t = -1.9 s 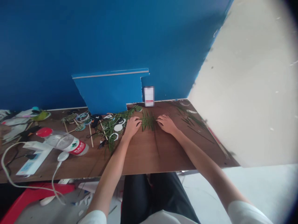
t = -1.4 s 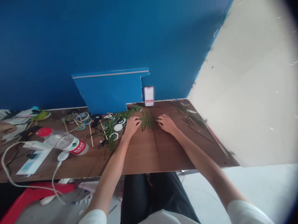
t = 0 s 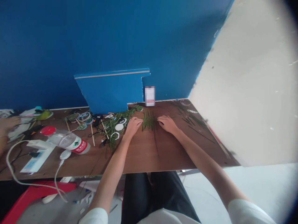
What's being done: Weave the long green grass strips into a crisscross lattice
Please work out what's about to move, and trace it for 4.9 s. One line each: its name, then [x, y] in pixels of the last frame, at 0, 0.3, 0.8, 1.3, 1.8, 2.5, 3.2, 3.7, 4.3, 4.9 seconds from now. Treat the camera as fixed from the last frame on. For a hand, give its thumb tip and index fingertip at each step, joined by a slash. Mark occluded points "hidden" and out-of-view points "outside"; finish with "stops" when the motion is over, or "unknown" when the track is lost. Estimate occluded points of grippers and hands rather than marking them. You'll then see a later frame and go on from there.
left hand: [142, 123]/[144, 122] [142, 123]/[144, 121] [143, 123]/[145, 120] [143, 123]/[146, 119] [144, 123]/[146, 120] [140, 124]/[149, 119] [148, 124]/[150, 117] [147, 122]/[150, 117] [141, 125]/[145, 119] [143, 125]/[147, 119]
right hand: [160, 122]/[157, 122] [160, 122]/[156, 121] [158, 121]/[155, 116] [159, 121]/[155, 118] [160, 122]/[155, 119] [161, 121]/[155, 117] stops

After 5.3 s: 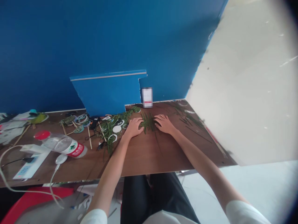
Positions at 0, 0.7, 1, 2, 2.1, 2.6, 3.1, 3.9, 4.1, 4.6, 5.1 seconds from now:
left hand: [143, 127]/[144, 122] [143, 127]/[144, 121] [144, 127]/[145, 122] [143, 124]/[146, 120] [144, 123]/[148, 120] [151, 116]/[153, 117] [152, 119]/[154, 118] [151, 119]/[157, 117] [151, 119]/[157, 117] [152, 121]/[158, 115] [152, 122]/[156, 114]
right hand: [156, 123]/[154, 121] [156, 123]/[153, 119] [157, 122]/[154, 114] [163, 121]/[158, 118] [162, 120]/[158, 118] [162, 122]/[155, 118] [161, 122]/[156, 119] [162, 121]/[159, 120] stops

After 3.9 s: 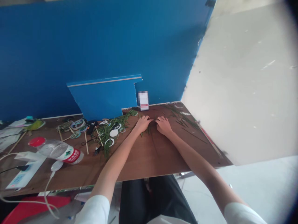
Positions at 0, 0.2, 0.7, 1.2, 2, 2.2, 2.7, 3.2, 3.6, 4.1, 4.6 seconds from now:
left hand: [148, 122]/[153, 120] [148, 122]/[153, 119] [149, 124]/[155, 118] [149, 125]/[153, 117] [147, 124]/[151, 116] [147, 124]/[152, 117] [149, 120]/[150, 116] [150, 120]/[151, 119] [152, 121]/[153, 119] [157, 129]/[156, 116] [155, 130]/[153, 115]
right hand: [158, 124]/[156, 123] [158, 124]/[156, 123] [158, 124]/[156, 123] [158, 124]/[156, 123] [157, 125]/[154, 124] [157, 125]/[153, 124] [159, 124]/[155, 122] [165, 122]/[160, 120] [164, 121]/[159, 119] [159, 121]/[157, 119] [159, 121]/[157, 120]

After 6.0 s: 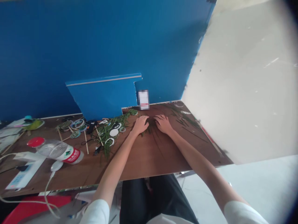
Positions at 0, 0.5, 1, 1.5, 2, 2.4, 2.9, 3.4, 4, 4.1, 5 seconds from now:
left hand: [148, 123]/[150, 117] [154, 127]/[151, 119] [154, 127]/[151, 119] [153, 127]/[150, 119] [143, 124]/[146, 122] [144, 125]/[147, 122] [144, 125]/[147, 123] [141, 120]/[144, 119] [149, 120]/[149, 120] stops
right hand: [157, 121]/[154, 118] [157, 122]/[155, 119] [158, 122]/[155, 119] [157, 122]/[155, 119] [163, 121]/[158, 118] [160, 125]/[151, 120] stops

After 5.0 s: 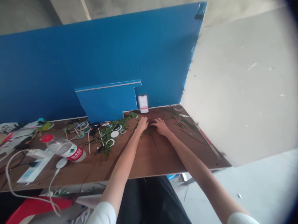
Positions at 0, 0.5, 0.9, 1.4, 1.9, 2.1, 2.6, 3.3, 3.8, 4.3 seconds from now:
left hand: [148, 122]/[148, 121] [148, 120]/[147, 119] [147, 120]/[149, 121] [139, 127]/[140, 125] [139, 130]/[139, 126] [140, 131]/[139, 126] [140, 131]/[141, 126] [140, 130]/[141, 126] [139, 130]/[141, 126] [136, 128]/[140, 125]
right hand: [159, 127]/[150, 125] [159, 127]/[150, 125] [159, 127]/[149, 124] [154, 125]/[151, 123] [152, 125]/[149, 121] [151, 126]/[148, 121] [151, 126]/[149, 121] [153, 126]/[149, 124] [160, 124]/[153, 122] [159, 126]/[151, 123]

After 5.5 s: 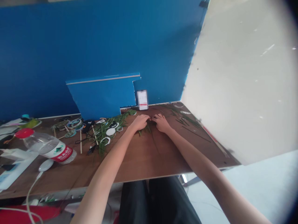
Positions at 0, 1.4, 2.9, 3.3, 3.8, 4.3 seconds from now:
left hand: [145, 122]/[151, 119] [146, 119]/[149, 117] [132, 126]/[133, 125] stops
right hand: [158, 123]/[150, 120] [158, 123]/[150, 120] [154, 120]/[153, 113] stops

